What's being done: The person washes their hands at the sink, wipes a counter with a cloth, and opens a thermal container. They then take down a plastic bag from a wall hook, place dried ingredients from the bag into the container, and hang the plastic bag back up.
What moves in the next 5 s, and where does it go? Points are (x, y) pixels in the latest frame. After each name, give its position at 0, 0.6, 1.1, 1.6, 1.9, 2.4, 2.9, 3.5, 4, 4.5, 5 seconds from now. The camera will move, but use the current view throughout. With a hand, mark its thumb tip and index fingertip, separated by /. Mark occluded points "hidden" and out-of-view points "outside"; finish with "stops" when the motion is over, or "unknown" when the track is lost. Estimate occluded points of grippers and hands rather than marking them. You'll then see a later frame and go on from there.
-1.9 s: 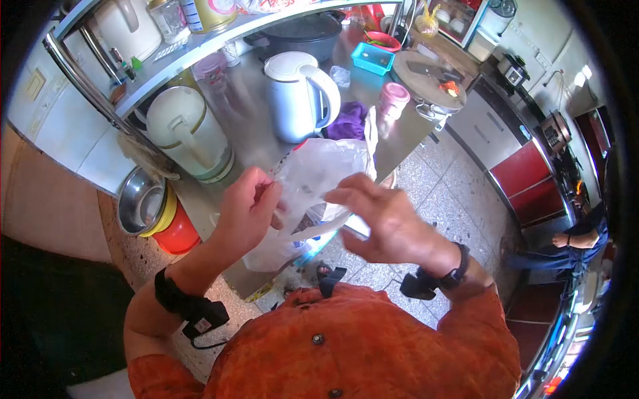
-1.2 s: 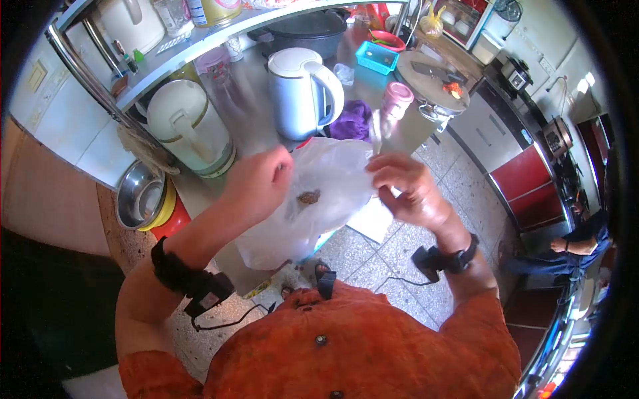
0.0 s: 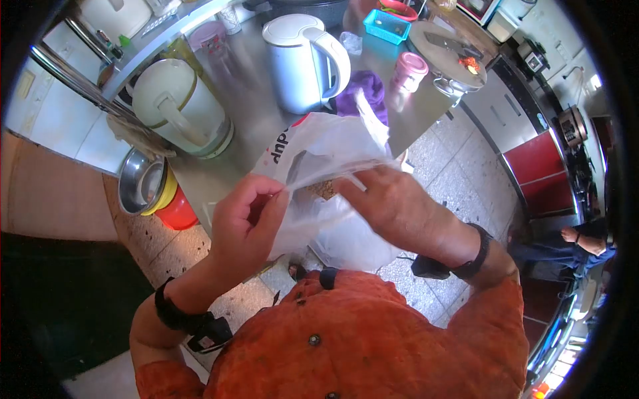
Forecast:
cream thermal jug with hinged lid: (183, 110) (183, 110) (183, 110) (177, 107) (181, 126) (182, 132) (182, 132) (190, 133) (201, 124) (197, 74) (199, 119)
thin clear bag of brown grains: (337, 209) (339, 174) (329, 172) (338, 174) (343, 173) (341, 169) (308, 166) (257, 201) stops
left hand: (283, 199)/(281, 198) (304, 158)/(302, 154) (192, 137)/(191, 132) (191, 124)/(193, 119) (157, 162)/(164, 160) (129, 139)/(130, 132) (129, 106)/(132, 87) (166, 166)/(161, 171) (171, 158)/(167, 160) (183, 150)/(178, 140) (166, 188)/(159, 181)
right hand: (364, 208)/(350, 190) (320, 223)/(317, 217) (315, 191)/(311, 188) (309, 191)/(305, 190) (321, 204)/(312, 201) (320, 200)/(321, 196) (313, 195)/(304, 185) (166, 92)/(189, 84) (170, 81)/(180, 73) (89, 144)/(65, 119) (332, 173)/(324, 174)

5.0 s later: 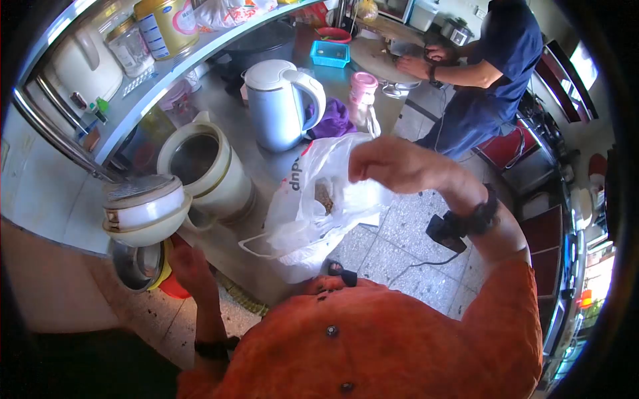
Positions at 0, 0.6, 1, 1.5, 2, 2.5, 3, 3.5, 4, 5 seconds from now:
thin clear bag of brown grains: (334, 195) (346, 169) (348, 181) (343, 190) (346, 177) (338, 171) (333, 170) (333, 175) (350, 177) (348, 177)
pinch of brown grains: hidden hidden hidden hidden hidden hidden hidden (330, 172) (336, 150) (346, 146)
left hand: (193, 242)/(182, 237) (305, 198)/(296, 195) (293, 196)/(287, 195) (289, 199)/(284, 203) (304, 205)/(298, 205) (299, 202)/(291, 209) (290, 191)/(285, 194) (284, 180)/(280, 188) (308, 165)/(303, 166) (300, 160)/(298, 162)
right hand: (362, 173)/(354, 177) (315, 202)/(318, 200) (443, 154)/(402, 154) (406, 306)/(396, 301) (320, 204)/(317, 203) (312, 202)/(311, 200) (322, 212)/(318, 206) (335, 186)/(327, 183) (338, 165)/(332, 165) (348, 147)/(338, 148)

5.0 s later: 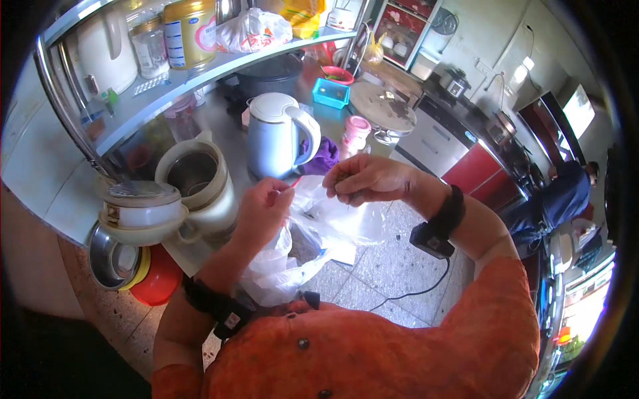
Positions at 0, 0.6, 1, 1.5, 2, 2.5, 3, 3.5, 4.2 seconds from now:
thin clear bag of brown grains: (332, 214) (305, 223) (305, 224) (311, 221) (316, 220) (312, 213) (314, 231) (308, 231) (309, 227)
pinch of brown grains: (334, 187) (190, 161) hidden hidden hidden hidden hidden hidden hidden
pinch of brown grains: hidden hidden hidden hidden hidden (318, 214) (206, 147) (179, 161) hidden
left hand: (292, 193)/(289, 195) (280, 225)/(280, 226) (290, 242)/(292, 236) (276, 225)/(279, 229) (307, 250)/(309, 249) (279, 209)/(279, 213) (285, 230)/(287, 234) (279, 234)/(280, 232) (285, 239)/(287, 238)
right hand: (337, 188)/(328, 187) (184, 159)/(184, 155) (178, 156)/(169, 148) (326, 224)/(320, 226) (303, 238)/(299, 232) (329, 213)/(325, 212) (207, 143)/(206, 145) (192, 161)/(186, 152) (330, 216)/(311, 195)

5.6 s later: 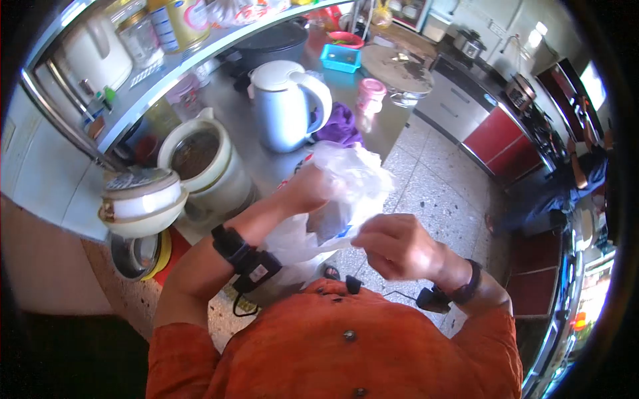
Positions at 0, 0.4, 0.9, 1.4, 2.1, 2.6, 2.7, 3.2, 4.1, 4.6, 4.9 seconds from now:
thin clear bag of brown grains: (349, 185) (336, 177) (329, 177) (321, 176) (335, 191) (325, 166) (333, 170) (345, 197) (324, 192) (330, 201) (321, 193)
left hand: (344, 199)/(353, 185) (315, 186)/(323, 169) (328, 222)/(333, 191) (321, 206)/(330, 197) (322, 188)/(326, 177) (291, 169)/(296, 170) (302, 168)/(306, 170) (320, 195)/(324, 185) (301, 188)/(305, 179) (308, 198)/(311, 185) (310, 190)/(315, 172)
right hand: (372, 244)/(362, 239) (330, 201)/(322, 192) (335, 202)/(339, 204) (338, 215)/(322, 196) (344, 200)/(344, 170) (350, 166)/(341, 150) (337, 186)/(322, 163) (335, 179)/(336, 197) (329, 204)/(314, 196) (326, 194)/(329, 196) (323, 202)/(314, 193)

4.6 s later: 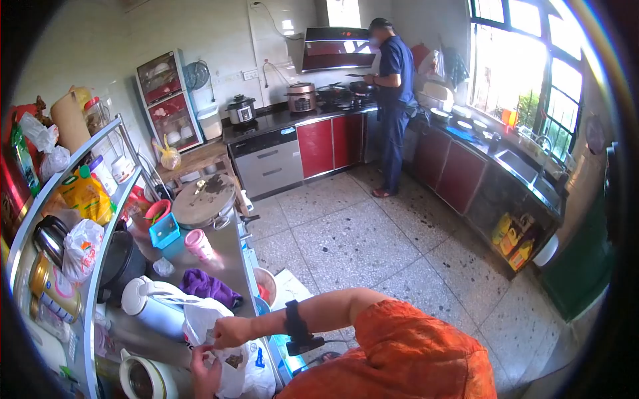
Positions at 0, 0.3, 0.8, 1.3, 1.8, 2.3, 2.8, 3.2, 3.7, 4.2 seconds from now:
white printed plastic shopping bag: (237, 361) (237, 361) (237, 361) (237, 361) (227, 363) (223, 366) (231, 375) (215, 388) (220, 368) (217, 372)
thin clear bag of brown grains: (220, 349) (212, 350) (210, 346) (200, 329) (216, 348) (215, 352) (213, 362) stops
thin clear bag of dried herbs: hidden hidden hidden hidden (231, 365) (231, 365) (237, 383) (219, 378) (230, 391) (244, 396)
left hand: (214, 356)/(209, 347) (212, 350)/(203, 338) (212, 350)/(204, 342) (215, 346)/(213, 346) (224, 382)/(217, 369) (242, 388)/(237, 373) outside/(238, 398) (221, 386)/(212, 386) outside/(220, 398) outside
right hand: (218, 346)/(223, 344) (222, 351)/(214, 350) (214, 347)/(210, 343) (209, 337)/(204, 328) (235, 345)/(221, 341) (241, 354)/(233, 355) (245, 373)/(238, 373) (219, 363)/(211, 365) (247, 376)/(239, 374) (273, 367)/(265, 369)

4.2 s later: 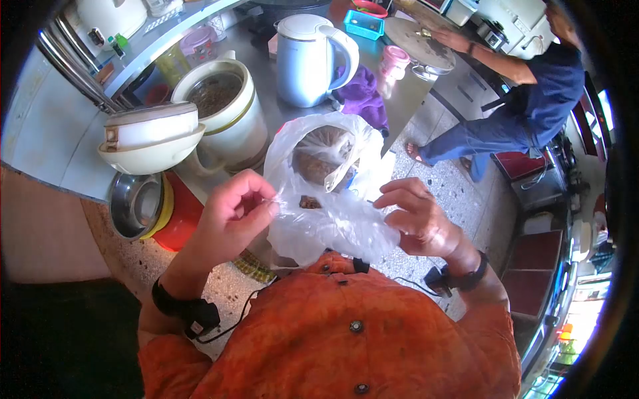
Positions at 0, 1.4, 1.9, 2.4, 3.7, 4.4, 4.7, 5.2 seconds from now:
thin clear bag of dried herbs: (327, 221) (316, 223) (328, 214) (306, 198) (332, 195) (305, 200) (320, 204) (312, 206)
clump of dried herbs: hidden hidden hidden hidden (212, 69) (211, 92) stops
left hand: (278, 211)/(275, 206) (268, 214)/(263, 198) (296, 219)/(290, 189) (266, 199)/(261, 176) (305, 215)/(291, 215) (282, 187)/(274, 176) (293, 195)/(289, 188) (281, 176)/(275, 170)
right hand: (393, 229)/(394, 225) (306, 224)/(299, 216) (339, 226)/(329, 216) (340, 185)/(328, 179) (215, 64)/(214, 65) (329, 204)/(324, 200) (310, 206)/(301, 202) (340, 217)/(328, 212)

